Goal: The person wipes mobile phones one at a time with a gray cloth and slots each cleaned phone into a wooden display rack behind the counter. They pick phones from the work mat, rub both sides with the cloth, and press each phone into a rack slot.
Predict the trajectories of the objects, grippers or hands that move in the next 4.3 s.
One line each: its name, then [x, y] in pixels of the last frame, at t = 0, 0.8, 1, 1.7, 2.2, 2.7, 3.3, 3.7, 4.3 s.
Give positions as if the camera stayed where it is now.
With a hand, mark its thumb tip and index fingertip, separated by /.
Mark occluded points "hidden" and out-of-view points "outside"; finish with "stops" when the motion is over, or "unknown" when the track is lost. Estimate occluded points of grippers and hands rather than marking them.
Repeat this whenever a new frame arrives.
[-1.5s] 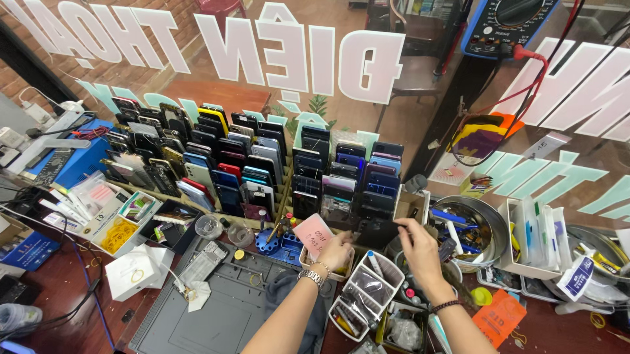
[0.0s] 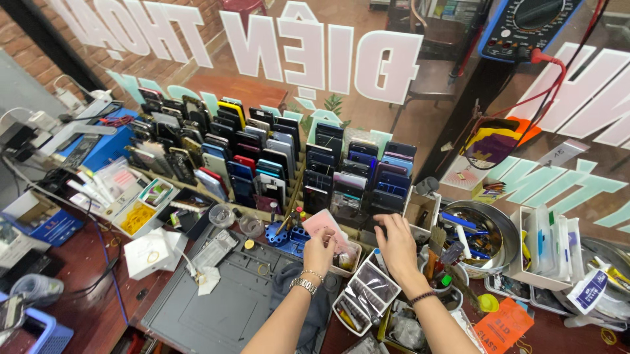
pink phone with handwritten note: [325, 230] [329, 239] [328, 242] [336, 256] [339, 258] [332, 249] stops
dark green phone with loose back cover: [345, 206] [345, 206] [345, 206] [345, 206] [345, 206] [358, 207] [384, 232] [412, 224] [375, 224]
left hand: [335, 234]/[334, 231] [327, 228]/[326, 227] [321, 234]/[322, 236] [318, 235]/[327, 228] [329, 246]/[318, 226] [353, 215]/[340, 194] [378, 212]/[376, 207] [394, 207]/[390, 202] [361, 208]/[360, 207]
right hand: [376, 228]/[377, 218] [368, 206]/[369, 205] [370, 209]/[371, 207] [373, 211]/[374, 210] [368, 210]/[369, 209] [380, 198]/[383, 196] [399, 206]/[409, 189] [407, 215]/[424, 193] [379, 207]/[379, 195]

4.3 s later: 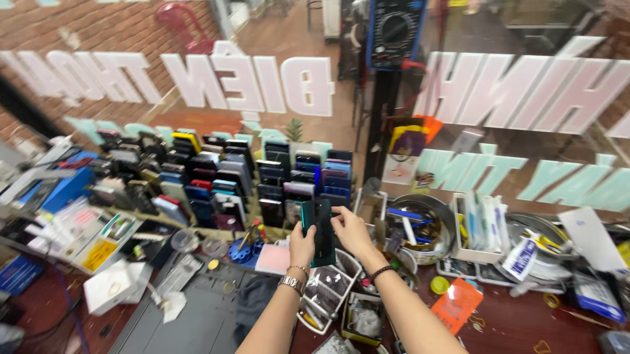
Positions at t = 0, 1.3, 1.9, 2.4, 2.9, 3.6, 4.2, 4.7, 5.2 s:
dark green phone with loose back cover: [319, 232] [304, 226] [303, 224] [275, 239] [293, 262] [297, 270] [292, 265] stops
left hand: [315, 220]/[315, 220] [305, 225]/[305, 218] [299, 217]/[302, 211] [265, 229]/[268, 224] [284, 251]/[294, 244] [293, 259]/[300, 252] [285, 252]/[292, 247] [284, 246]/[290, 246] [284, 247]/[287, 249]
right hand: [330, 217]/[330, 206] [320, 208]/[320, 202] [322, 190]/[322, 190] [304, 259]/[307, 249] [320, 226]/[317, 223] [305, 240]/[298, 230] [306, 242]/[302, 231] [302, 237]/[297, 230] [300, 239]/[296, 233]

